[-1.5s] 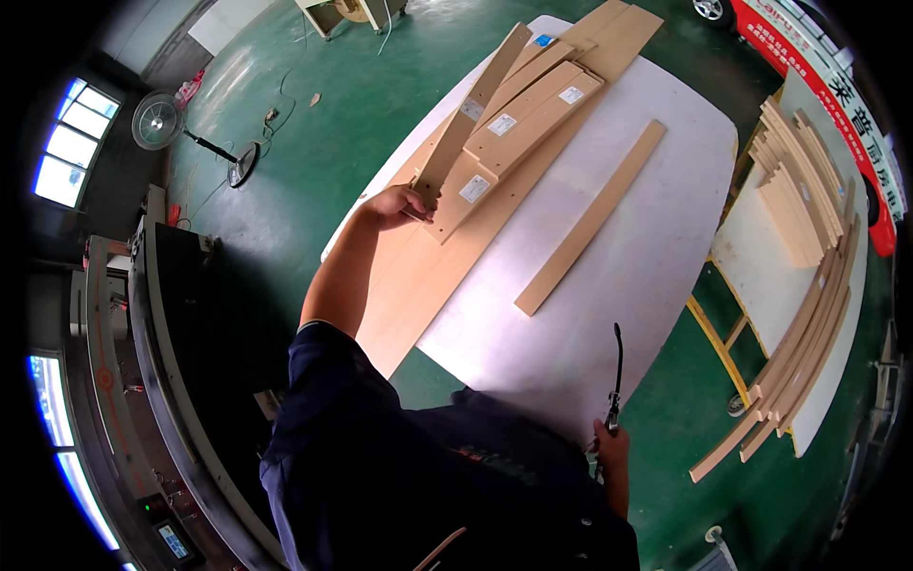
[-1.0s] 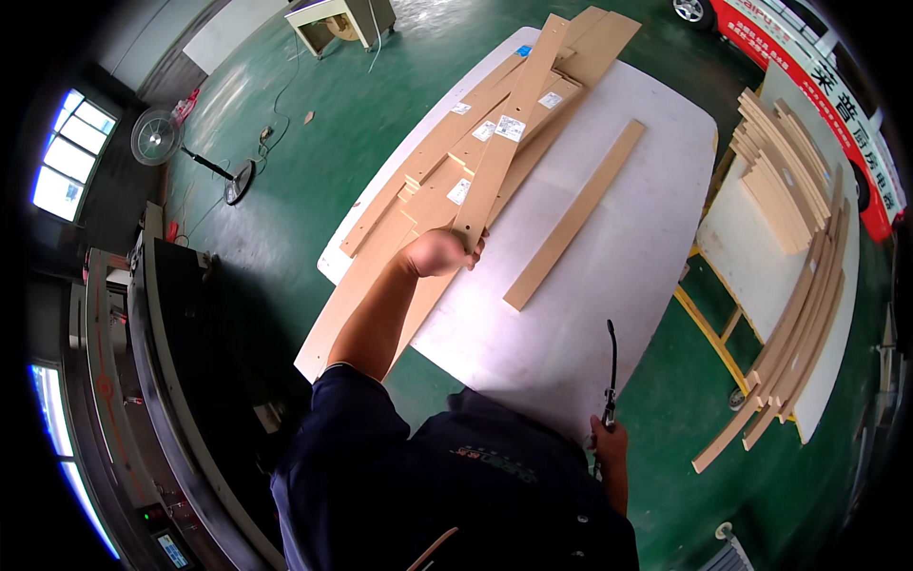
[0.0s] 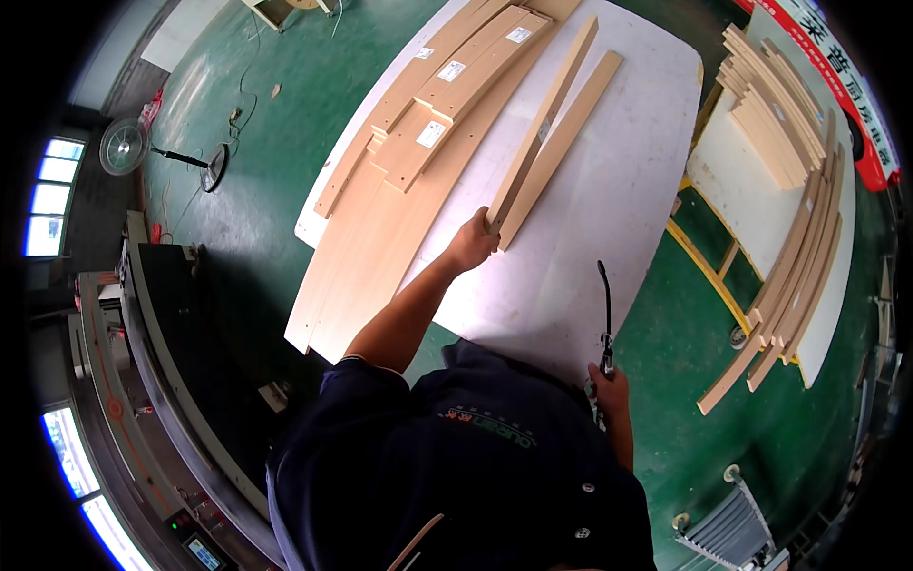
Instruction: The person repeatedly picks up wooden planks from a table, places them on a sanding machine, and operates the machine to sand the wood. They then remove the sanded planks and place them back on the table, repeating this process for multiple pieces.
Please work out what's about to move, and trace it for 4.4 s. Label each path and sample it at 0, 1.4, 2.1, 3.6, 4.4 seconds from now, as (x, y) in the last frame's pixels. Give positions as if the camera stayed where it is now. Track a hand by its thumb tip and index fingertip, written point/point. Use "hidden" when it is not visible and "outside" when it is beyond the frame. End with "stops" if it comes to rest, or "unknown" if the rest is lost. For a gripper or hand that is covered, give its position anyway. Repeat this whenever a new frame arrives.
long narrow wooden plank with white label: (544, 120) (538, 161) (538, 153) (526, 140) (518, 138)
left hand: (495, 238)/(495, 225) (493, 211)/(524, 237) (489, 212)/(518, 228) (481, 205)/(476, 219) (478, 225)/(468, 224)

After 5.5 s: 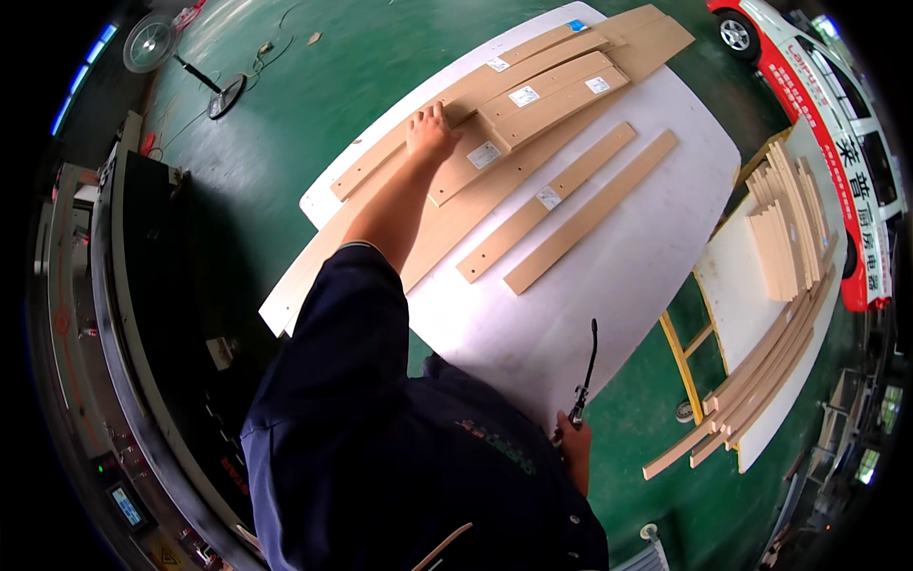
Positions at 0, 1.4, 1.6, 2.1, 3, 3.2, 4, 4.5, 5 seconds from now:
air blow gun with long black nozzle: (581, 397) (575, 398) (575, 399) (572, 406) (566, 411) (565, 407) (568, 386) (500, 398) (326, 432)
long plain wooden plank: (516, 73) (559, 196) stops
pair of short wooden planks with labels: (556, 94) (556, 94) (556, 94) (556, 94) (565, 88) (544, 92) (393, 306) (307, 511) (232, 556)
left hand: (462, 134)/(441, 107) (479, 273)/(464, 251) (480, 267)/(465, 242) (533, 151)/(503, 103) (537, 142)/(520, 97) (528, 143)/(504, 104) (412, 382)/(393, 325) (389, 509)/(356, 475) (298, 536)/(281, 523)
right hand: (558, 412)/(561, 424) (555, 414)/(558, 424) (554, 414)/(557, 425) (550, 420)/(553, 432) (545, 423)/(546, 436) (544, 422)/(545, 433) (555, 408)/(562, 417) (507, 421)/(523, 425) (351, 451)/(368, 448)

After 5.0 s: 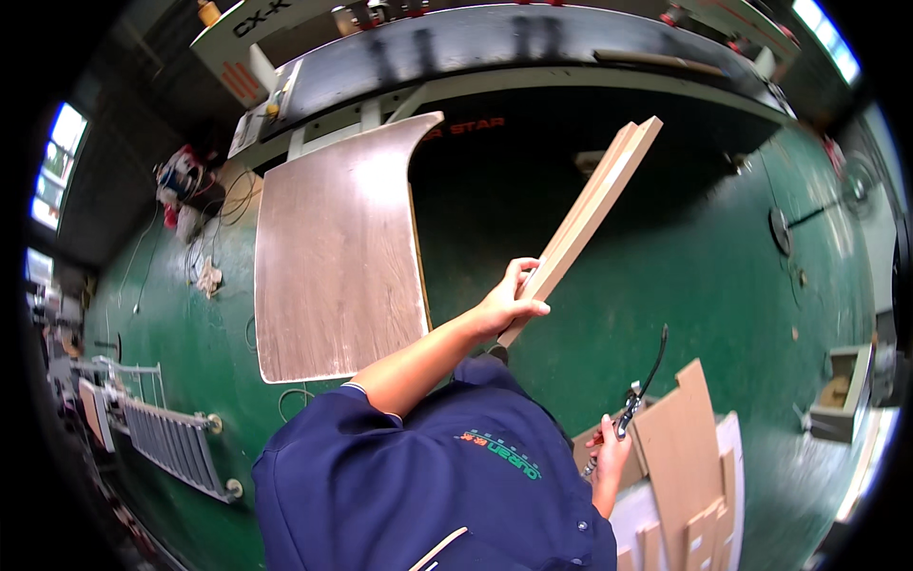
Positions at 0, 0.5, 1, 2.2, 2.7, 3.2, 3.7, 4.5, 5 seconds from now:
air blow gun with long black nozzle: (632, 401) (612, 195) (570, 101) (500, 63) (501, 67) (503, 69) (507, 68) (502, 69) (499, 69)
pair of short wooden planks with labels: (588, 214) (423, 104) (388, 73) (374, 55) (369, 49) (370, 49) (368, 50) (367, 56) (368, 49)
left hand: (547, 312)/(538, 265) (447, 180)/(411, 169) (412, 114)/(371, 115) (391, 82)/(366, 74) (382, 76)/(356, 74) (380, 76)/(354, 75) (379, 77)/(353, 77) (385, 68)/(357, 70) (360, 81)/(354, 73)
right hand: (607, 415)/(601, 428) (604, 212)/(614, 231) (570, 114)/(584, 127) (500, 69)/(516, 74) (502, 68)/(513, 79) (503, 70)/(515, 81) (507, 69)/(518, 81) (503, 73)/(517, 79) (501, 76)/(515, 78)

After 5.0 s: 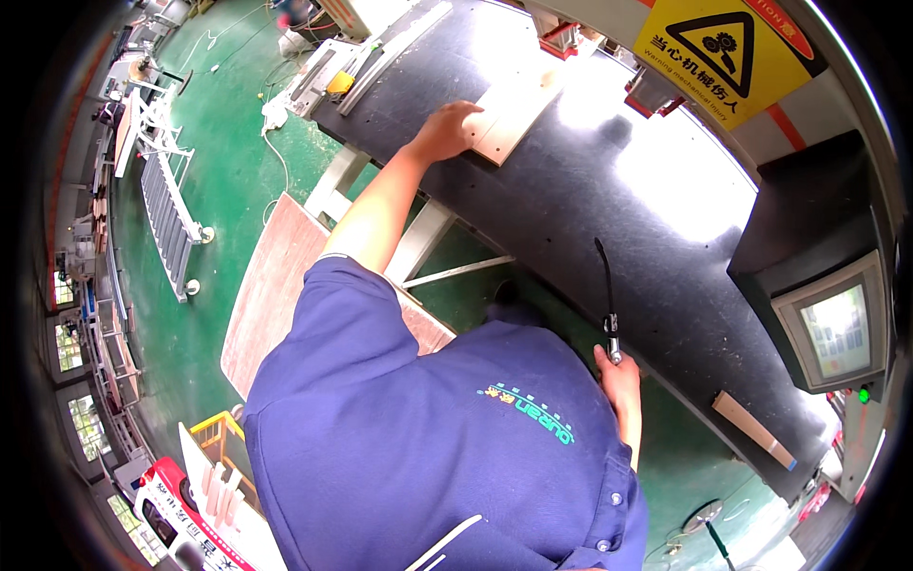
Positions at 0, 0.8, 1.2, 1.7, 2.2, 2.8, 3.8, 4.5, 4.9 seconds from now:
air blow gun with long black nozzle: (612, 331) (612, 323) (613, 325) (617, 326) (615, 327) (617, 330) (614, 310) (618, 309) (622, 310)
pair of short wooden planks with labels: (514, 104) (530, 96) stops
left hand: (476, 132)/(480, 109) (506, 109)/(506, 78) (551, 3)/outside (525, 3)/outside (519, 107)/(499, 76) (525, 134)/(502, 96) stops
right hand: (597, 347)/(602, 369) (599, 342)/(603, 355) (601, 343)/(603, 357) (604, 345)/(605, 359) (603, 347)/(606, 361) (606, 348)/(607, 359) (604, 329)/(608, 344) (609, 326)/(611, 344) (612, 328)/(614, 345)

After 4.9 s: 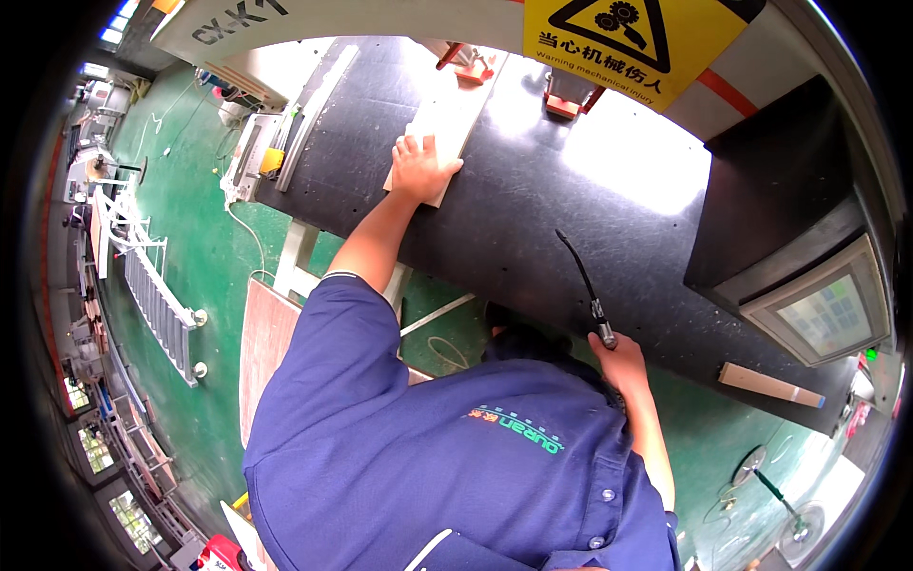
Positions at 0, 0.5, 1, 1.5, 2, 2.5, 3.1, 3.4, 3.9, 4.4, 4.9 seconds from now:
air blow gun with long black nozzle: (599, 314) (596, 315) (609, 313) (587, 317) (586, 318) (594, 325) (605, 322) (585, 283) (562, 221) (570, 217) (573, 242)
pair of short wooden planks with labels: (447, 124) (447, 124) (446, 124) (451, 122) (454, 120) (468, 162) (486, 234) (487, 220) (476, 219) stops
left hand: (457, 162)/(426, 131) (457, 163)/(426, 131) (457, 162)/(426, 131) (452, 161)/(421, 129) (452, 160)/(421, 126) (452, 206)/(430, 165) (450, 235)/(450, 189) (525, 150)/(536, 135) (536, 147)/(544, 149) stops
right hand: (592, 335)/(599, 349) (590, 336)/(597, 349) (599, 333)/(606, 346) (582, 336)/(592, 349) (581, 341)/(588, 354) (588, 344)/(592, 357) (598, 344)/(599, 353) (580, 308)/(590, 317) (558, 248)/(570, 256) (567, 245)/(580, 256) (570, 271)/(581, 280)

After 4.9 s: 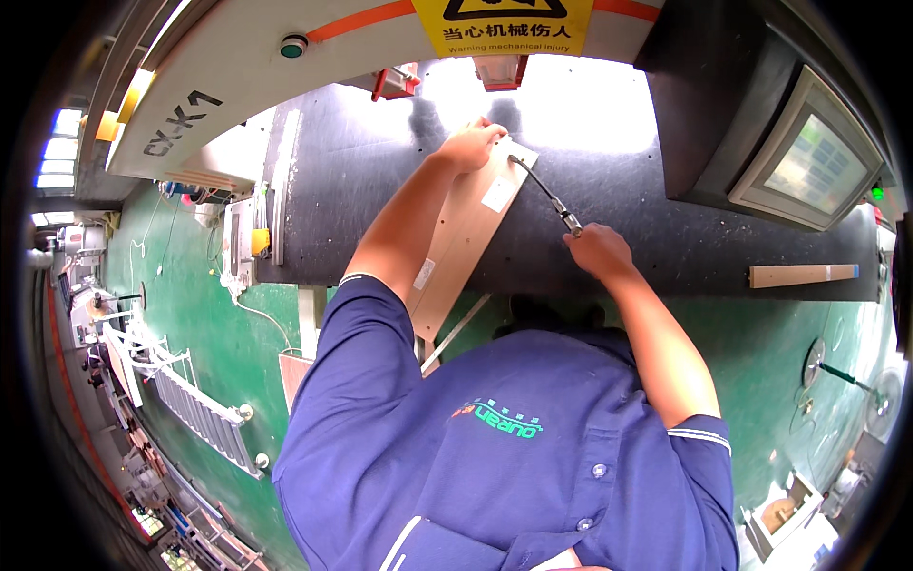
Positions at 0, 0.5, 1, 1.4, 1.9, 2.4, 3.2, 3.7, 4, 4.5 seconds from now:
air blow gun with long black nozzle: (561, 210) (575, 222) (588, 229) (591, 248) (617, 255) (618, 272) (605, 271) (602, 272) (597, 269) (596, 267)
pair of short wooden planks with labels: (462, 228) (459, 223) (454, 224) (448, 214) (439, 205) (478, 177) (443, 201) stops
left hand: (494, 138)/(504, 135) (494, 146)/(489, 118) (478, 236)/(429, 198) (477, 217)/(430, 205) (424, 193)/(422, 169) (475, 186)/(473, 167) (455, 203)/(427, 183) (459, 209)/(408, 189) (455, 207)/(419, 200) (472, 217)/(429, 197)
right hand: (568, 238)/(583, 242) (580, 248)/(597, 253) (588, 255)/(604, 263) (594, 273)/(604, 281) (616, 281)/(625, 293) (616, 295)/(626, 306) (606, 296)/(616, 305) (602, 296)/(612, 304) (600, 294)/(609, 301) (596, 291)/(608, 299)

